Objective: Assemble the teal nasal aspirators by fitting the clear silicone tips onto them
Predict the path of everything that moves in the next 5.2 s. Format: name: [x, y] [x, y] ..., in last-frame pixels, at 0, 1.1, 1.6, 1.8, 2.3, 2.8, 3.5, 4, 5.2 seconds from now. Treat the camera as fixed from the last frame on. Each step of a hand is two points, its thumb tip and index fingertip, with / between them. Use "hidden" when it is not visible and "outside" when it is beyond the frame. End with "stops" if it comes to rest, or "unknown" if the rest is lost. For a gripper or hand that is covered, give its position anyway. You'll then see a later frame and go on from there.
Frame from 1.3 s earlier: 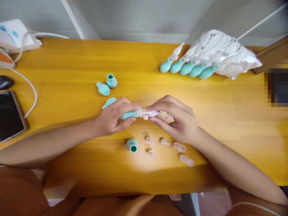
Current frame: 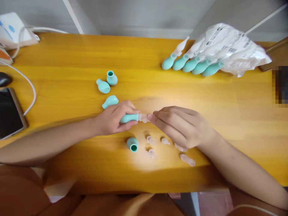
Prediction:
teal nasal aspirator with clear tip: [137, 118] [139, 120] [230, 93] [241, 78] [251, 65] [236, 67] [233, 67] stops
left hand: [137, 123]/[141, 114] [138, 130]/[142, 115] [138, 130]/[144, 115] [137, 127]/[144, 116] [136, 123]/[142, 117] [136, 123]/[142, 118] [136, 122]/[141, 119] [136, 123]/[139, 124] [135, 122]/[137, 126]
right hand: [162, 125]/[151, 122] [153, 129]/[147, 121] [229, 96]/[234, 89] unknown

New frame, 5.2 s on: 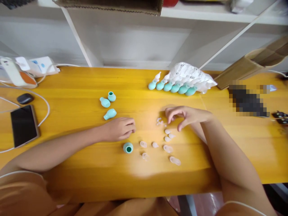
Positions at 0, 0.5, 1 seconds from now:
small clear silicone tip: [167, 131] [167, 131] [173, 107]
right hand: [178, 133]/[169, 125] [173, 136]/[168, 133] [174, 103]/[171, 108]

